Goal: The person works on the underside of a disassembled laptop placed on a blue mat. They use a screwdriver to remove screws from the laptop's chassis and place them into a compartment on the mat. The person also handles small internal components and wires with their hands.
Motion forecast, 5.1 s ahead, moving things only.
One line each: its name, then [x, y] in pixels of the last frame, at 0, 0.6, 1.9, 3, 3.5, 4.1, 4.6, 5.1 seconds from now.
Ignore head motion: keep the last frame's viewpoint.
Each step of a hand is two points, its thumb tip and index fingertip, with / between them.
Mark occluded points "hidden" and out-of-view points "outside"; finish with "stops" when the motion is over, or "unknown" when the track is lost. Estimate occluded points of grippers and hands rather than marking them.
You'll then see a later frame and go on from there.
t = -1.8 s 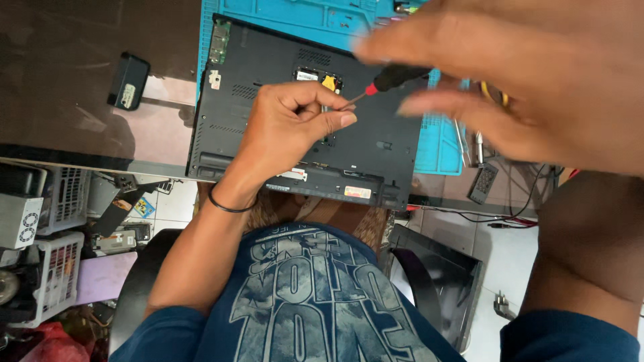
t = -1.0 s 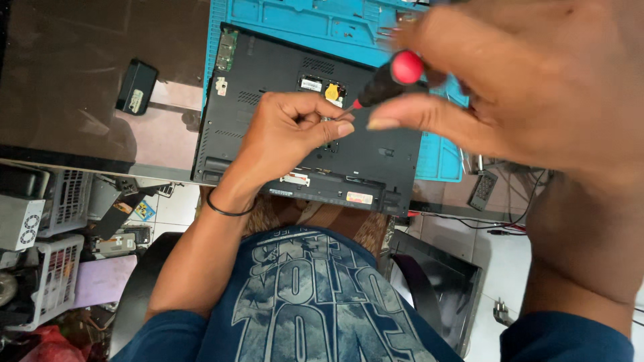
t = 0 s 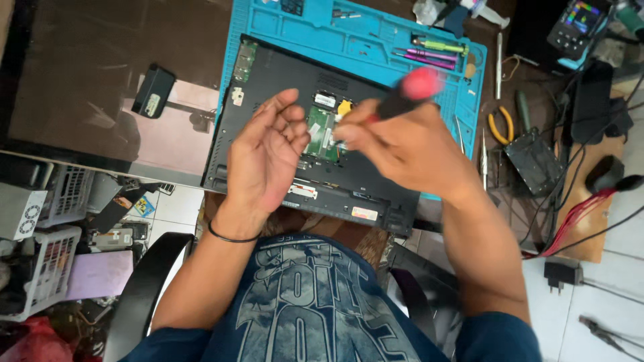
long screwdriver with black and red handle: [374, 118] [491, 174] [511, 188] [522, 237] [462, 227] [428, 236] [389, 213] [378, 219]
tiny dark screw: hidden [303, 138] hidden hidden [229, 153] hidden hidden hidden
left hand: [274, 109]/[293, 95] [292, 112]/[321, 90] [319, 127]/[334, 125] [260, 163]/[278, 135] [243, 165]/[252, 125] [270, 180]/[292, 166] [345, 212]/[348, 209] [352, 222]/[348, 216]
right hand: [350, 129]/[344, 135] [433, 158]/[434, 151] [454, 166]/[453, 159] [424, 218]/[443, 208] [392, 219]/[400, 214] [357, 224]/[369, 220] [331, 224]/[351, 215] [348, 243]/[360, 212]

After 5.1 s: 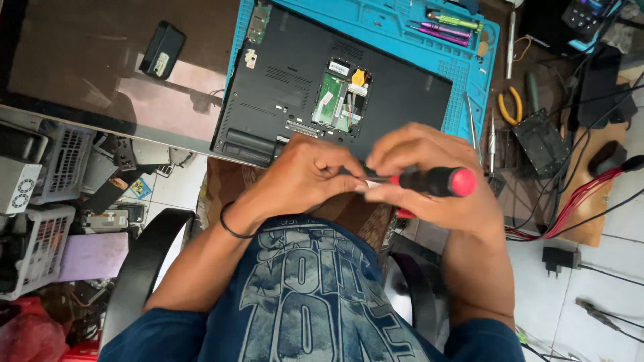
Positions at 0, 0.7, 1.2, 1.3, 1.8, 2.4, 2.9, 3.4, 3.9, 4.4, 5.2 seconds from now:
long screwdriver with black and red handle: [395, 180] [392, 178] [389, 176] [387, 172] [639, 146] [552, 196] [518, 191] [519, 185] [540, 190] [534, 222] [516, 212]
left hand: [367, 186]/[362, 181] [369, 188]/[362, 186] [367, 186]/[360, 182] [363, 181]/[355, 178] [302, 104]/[322, 112] [327, 84]/[359, 68] [338, 88]/[375, 71] [343, 88]/[379, 73] [367, 115]/[384, 117] [361, 112]/[380, 116] [348, 101]/[361, 112]
right hand: [367, 201]/[381, 168] [463, 181]/[410, 187] [392, 213]/[404, 154] [376, 192]/[381, 138] [606, 155]/[542, 134] [479, 167]/[484, 161] [450, 164]/[454, 159] [450, 163]/[453, 156] [475, 165]/[478, 161] [458, 176]/[465, 177] [440, 174]/[446, 175]

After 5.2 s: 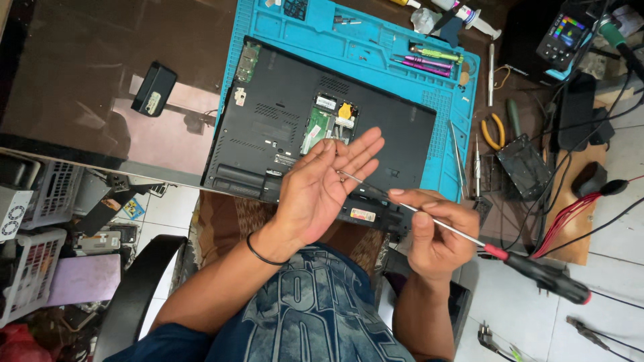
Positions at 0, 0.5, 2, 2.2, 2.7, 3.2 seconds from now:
long screwdriver with black and red handle: [492, 250] [511, 250] [502, 231] [518, 239] [546, 247] [535, 236]
tiny dark screw: [338, 172] hidden [342, 167] [360, 163] [400, 153] [401, 152]
left hand: [332, 141]/[345, 151] [345, 149]/[359, 156] [329, 125]/[340, 140] [332, 128]/[342, 143] [379, 30]/[362, 34] [362, 35]/[350, 36]
right hand: [421, 211]/[427, 211] [446, 208]/[452, 206] [430, 198]/[437, 194] [448, 202]/[456, 198] [486, 205]/[498, 201] [483, 199]/[491, 195]

